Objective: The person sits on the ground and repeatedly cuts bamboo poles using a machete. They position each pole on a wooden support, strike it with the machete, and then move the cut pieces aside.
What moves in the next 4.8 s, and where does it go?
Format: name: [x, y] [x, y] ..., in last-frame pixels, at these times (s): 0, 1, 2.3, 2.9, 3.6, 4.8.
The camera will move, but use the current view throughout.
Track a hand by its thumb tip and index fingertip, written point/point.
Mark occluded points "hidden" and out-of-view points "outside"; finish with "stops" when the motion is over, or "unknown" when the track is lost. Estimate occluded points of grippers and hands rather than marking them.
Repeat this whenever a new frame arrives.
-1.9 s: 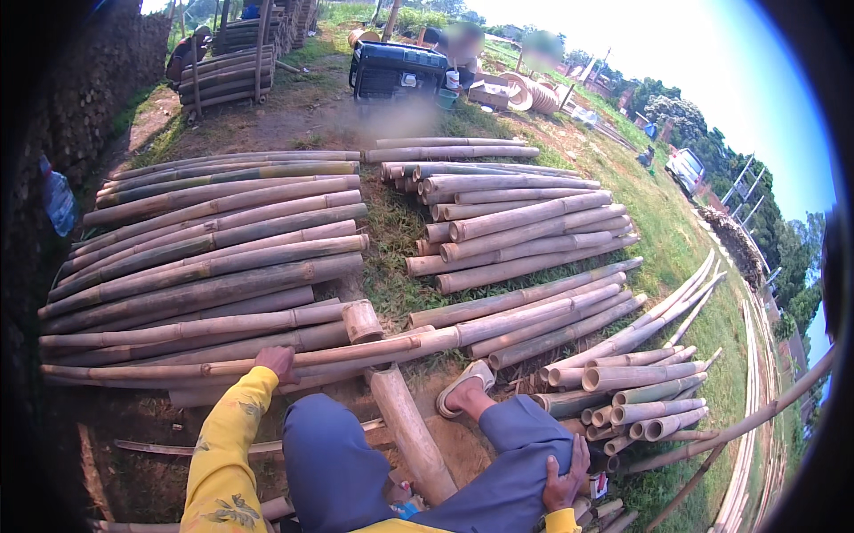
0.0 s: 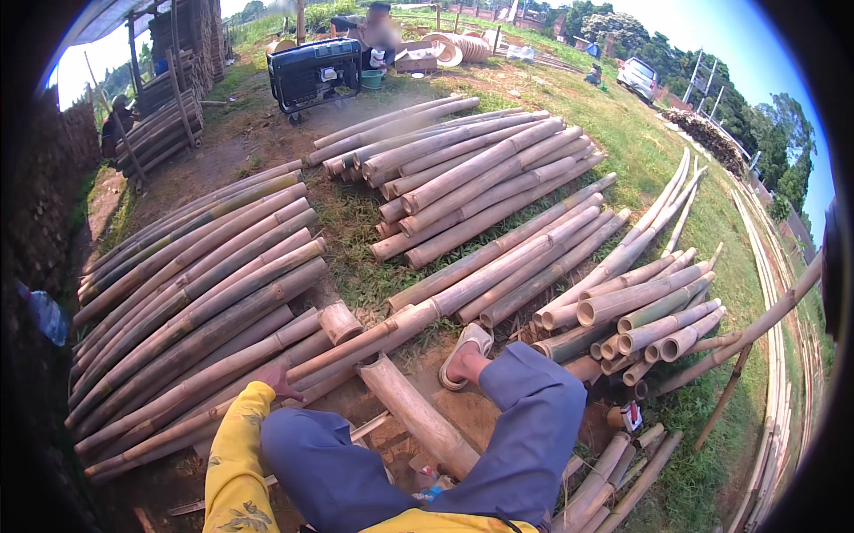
hand saw with dark handle: hidden [589, 478] [430, 366] [433, 354] [434, 369] [413, 317]
thin bamboo measuring stick: [240, 402] [259, 381] [259, 386] [259, 381] [249, 389] [237, 392]
left hand: [303, 404]/[285, 373] [304, 388]/[289, 363] [303, 386]/[292, 365] [300, 387]/[289, 368] [300, 393]/[286, 376] [306, 387]/[294, 373]
right hand: [522, 489]/[530, 475] [591, 516]/[596, 518] [453, 418]/[463, 416] [452, 393]/[461, 393] [462, 426]/[465, 418] [442, 371]/[447, 370]

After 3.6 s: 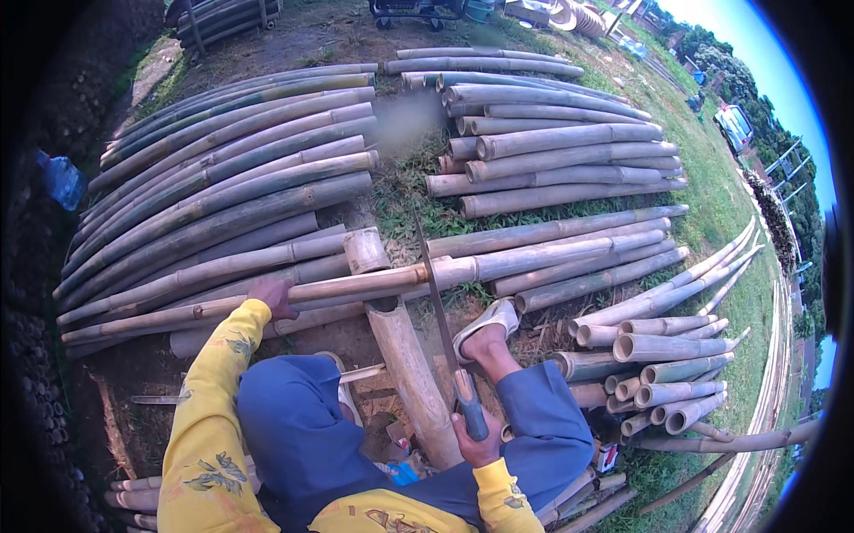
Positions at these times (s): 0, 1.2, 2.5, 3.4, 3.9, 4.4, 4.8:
hand saw with dark handle: [448, 344] [446, 277] [444, 282] [436, 282] [440, 280] [436, 289] [434, 286]
thin bamboo measuring stick: [240, 304] [221, 306] [246, 400] [335, 405] stops
left hand: [296, 316]/[287, 293] [305, 312]/[297, 291] [301, 366]/[297, 351] [357, 316]/[343, 281] [357, 308]/[342, 275] [355, 304]/[342, 276] [356, 299]/[342, 275]
right hand: [453, 416]/[459, 408] [455, 346]/[460, 347] [449, 332]/[455, 335] [438, 339]/[444, 339] [439, 338]/[445, 337] [436, 338]/[443, 336] [432, 336]/[439, 332]

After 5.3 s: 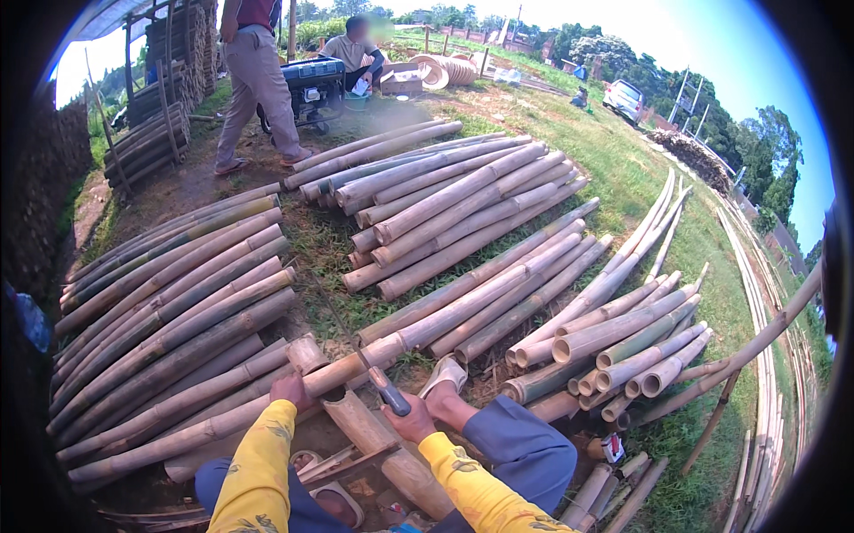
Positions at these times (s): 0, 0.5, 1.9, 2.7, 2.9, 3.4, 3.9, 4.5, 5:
hand saw with dark handle: [368, 364] [367, 363] [369, 369] [369, 369] [366, 368] [369, 368] [367, 368] [370, 366] [404, 424]
right hand: [382, 407]/[387, 400] [382, 406]/[386, 399] [379, 406]/[386, 404] [380, 408]/[384, 396] [378, 407]/[382, 397] [379, 407]/[389, 405] [379, 407]/[384, 398] [381, 406]/[386, 400] [423, 468]/[424, 458]

